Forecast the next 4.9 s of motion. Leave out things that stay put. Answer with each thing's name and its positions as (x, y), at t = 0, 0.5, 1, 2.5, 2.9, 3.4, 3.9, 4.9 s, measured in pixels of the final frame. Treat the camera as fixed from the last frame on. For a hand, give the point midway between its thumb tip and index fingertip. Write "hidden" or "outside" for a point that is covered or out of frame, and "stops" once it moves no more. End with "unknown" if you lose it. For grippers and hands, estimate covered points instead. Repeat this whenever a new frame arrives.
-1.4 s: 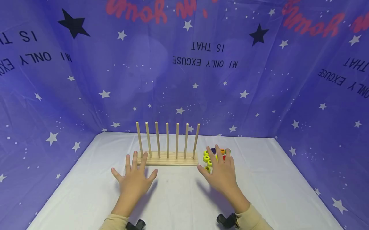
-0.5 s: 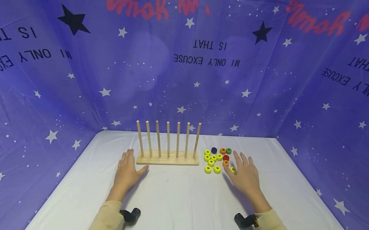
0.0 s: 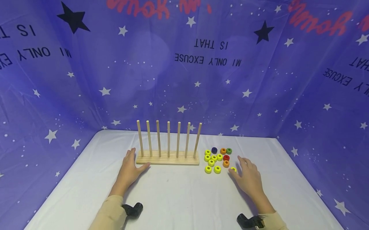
yellow bead: (234, 169) (234, 169) (234, 169) (233, 170) (233, 170) (233, 170) (234, 167) (219, 136)
right hand: (235, 164) (233, 170) (233, 170) (232, 171) (232, 171) (232, 171) (231, 167) (216, 136)

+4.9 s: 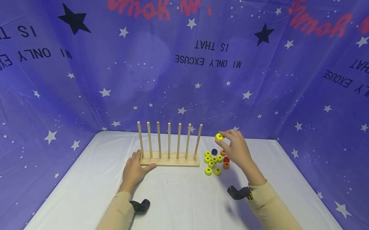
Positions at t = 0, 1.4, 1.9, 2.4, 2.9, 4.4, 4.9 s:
yellow bead: (219, 137) (163, 118) (143, 118) (138, 120) (138, 120) (139, 123) (138, 123)
right hand: (217, 138) (160, 119) (139, 118) (134, 120) (134, 121) (134, 125) (134, 125)

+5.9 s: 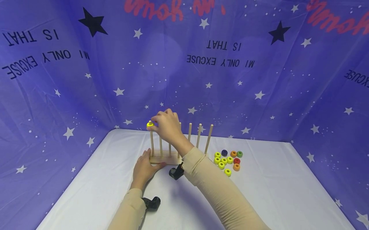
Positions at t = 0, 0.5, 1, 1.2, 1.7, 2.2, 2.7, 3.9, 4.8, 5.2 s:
yellow bead: (150, 125) (153, 154) stops
right hand: (147, 125) (151, 121) (170, 111) (184, 110) (216, 118) (223, 136) (218, 152) (216, 170) (214, 172) (214, 173)

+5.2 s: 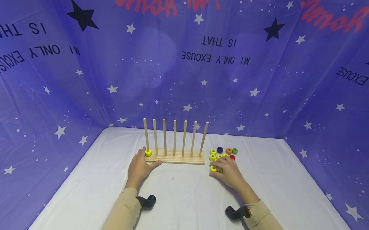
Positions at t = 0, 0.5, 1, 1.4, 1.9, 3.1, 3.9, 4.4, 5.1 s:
yellow bead: (213, 169) (214, 164) (218, 143) (219, 127) (211, 115) (159, 115) (144, 118) stops
right hand: (209, 170) (210, 164) (214, 145) (215, 129) (207, 117) (153, 117) (138, 118) stops

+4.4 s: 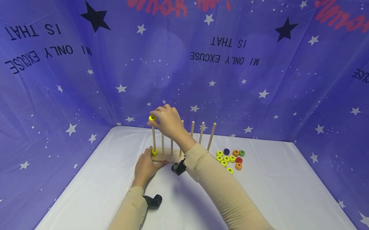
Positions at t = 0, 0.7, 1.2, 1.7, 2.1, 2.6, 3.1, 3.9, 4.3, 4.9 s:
yellow bead: (152, 119) (152, 119) (152, 120) (155, 149) stops
right hand: (147, 119) (148, 121) (149, 121) (152, 120) (161, 115) (185, 117) (214, 125) (230, 154) (229, 164) (229, 168)

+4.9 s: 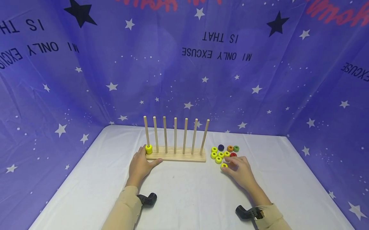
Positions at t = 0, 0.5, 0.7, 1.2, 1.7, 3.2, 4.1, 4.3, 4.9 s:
yellow bead: (224, 166) (224, 166) (224, 166) (224, 167) (224, 167) (225, 132) (208, 111) (201, 110) (169, 111)
right hand: (223, 164) (222, 167) (222, 168) (222, 168) (221, 168) (223, 132) (207, 111) (199, 110) (166, 112)

